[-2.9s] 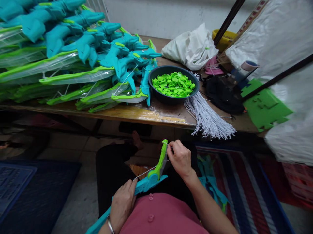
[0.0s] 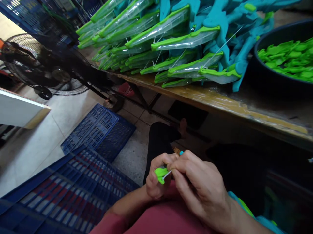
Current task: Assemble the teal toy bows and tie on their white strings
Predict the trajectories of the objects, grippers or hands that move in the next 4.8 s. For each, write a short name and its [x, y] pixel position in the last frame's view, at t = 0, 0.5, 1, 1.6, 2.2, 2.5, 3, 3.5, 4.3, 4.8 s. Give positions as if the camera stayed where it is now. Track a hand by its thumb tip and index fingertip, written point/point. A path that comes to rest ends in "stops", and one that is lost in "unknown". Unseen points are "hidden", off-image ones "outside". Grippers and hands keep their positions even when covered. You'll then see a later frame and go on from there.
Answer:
teal and green toy bow: hidden hidden [167, 169] [191, 199] [212, 210] [211, 208] [210, 202] [209, 201] [216, 207] [228, 209]
white string: [167, 174] [167, 175] [160, 179] [264, 190] [190, 165] [276, 225] [282, 223] [289, 222] [292, 221] outside
right hand: [176, 172]/[171, 179] [176, 173]/[170, 179] [171, 175]/[164, 176] [184, 155]/[177, 157] [195, 159]/[192, 164] [185, 157]/[188, 161] [183, 159]/[186, 165] [192, 156]/[188, 159] [193, 158]/[187, 157] [202, 156]/[196, 159]

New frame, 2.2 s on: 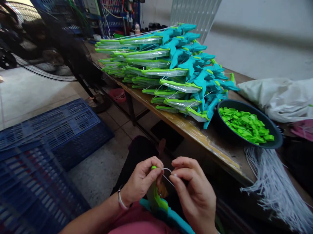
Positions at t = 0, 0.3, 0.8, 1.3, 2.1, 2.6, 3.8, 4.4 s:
teal and green toy bow: [179, 221] [178, 220] [177, 216] [177, 215] [181, 221] [190, 222] [195, 225] [193, 224]
white string: [169, 179] [217, 228] [221, 229] [224, 227] [226, 227] [235, 231] [244, 233] [234, 229]
right hand: [174, 174]/[171, 178] [165, 172]/[167, 176] [163, 174]/[164, 180] [170, 172]/[168, 174] [171, 174]/[166, 173] [178, 173]/[174, 175] [187, 184]/[184, 188] [182, 179]/[181, 184]

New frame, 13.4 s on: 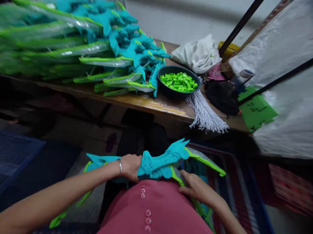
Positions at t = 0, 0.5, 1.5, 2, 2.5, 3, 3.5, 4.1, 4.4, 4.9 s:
teal and green toy bow: [146, 164] [152, 161] [136, 138] [122, 120] [113, 126] [108, 133] [112, 128] [122, 138] [129, 149] [128, 150]
bunch of teal and green toy bows: [156, 173] [156, 169] [141, 162] stops
small green plastic cap: hidden hidden hidden hidden hidden hidden [183, 89] [145, 125] [130, 151] [130, 151]
left hand: [138, 181]/[143, 164] [144, 175]/[147, 158] unknown
right hand: [183, 186]/[179, 174] [164, 167]/[163, 157] [184, 87]/[183, 88] [177, 90]/[180, 90] [176, 86]/[178, 87] [181, 81]/[182, 83] [179, 79]/[179, 80] [151, 118]/[150, 121] [130, 145]/[130, 149] [128, 146]/[127, 150]

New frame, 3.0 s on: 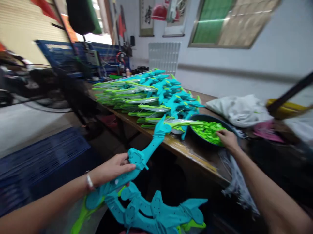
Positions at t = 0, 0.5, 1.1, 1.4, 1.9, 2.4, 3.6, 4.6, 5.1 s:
teal and green toy bow: [136, 160] [140, 157] [143, 169] [145, 184] [143, 185] [141, 190] [143, 229] [144, 223] [137, 193]
small green plastic cap: hidden [216, 140] [167, 166] [146, 187] [145, 187] [142, 194] outside outside hidden
left hand: [140, 166]/[138, 165] [144, 162]/[140, 164] [146, 177]/[141, 178] [146, 197]/[139, 193] [146, 196]/[137, 193] [144, 203]/[135, 199] outside outside/[133, 231] unknown
right hand: [215, 131]/[215, 132] [212, 128]/[212, 130] [175, 162]/[172, 164] [148, 180]/[146, 185] [145, 180]/[143, 185] [142, 190]/[143, 186] outside/[141, 225] unknown

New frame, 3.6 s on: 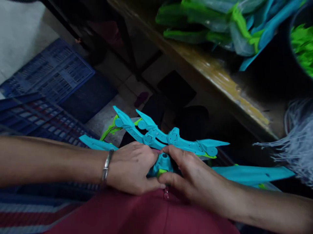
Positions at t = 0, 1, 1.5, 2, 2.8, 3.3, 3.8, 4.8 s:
teal and green toy bow: [163, 166] [162, 156] [157, 137] [149, 107] [167, 113] [174, 99] [208, 68] [180, 90]
small green plastic cap: [162, 172] [162, 165] hidden hidden hidden hidden hidden hidden
small green plastic cap: hidden hidden hidden outside [186, 120] [228, 108] [231, 77] [184, 95]
left hand: [169, 182]/[151, 173] [161, 167]/[151, 159] unknown

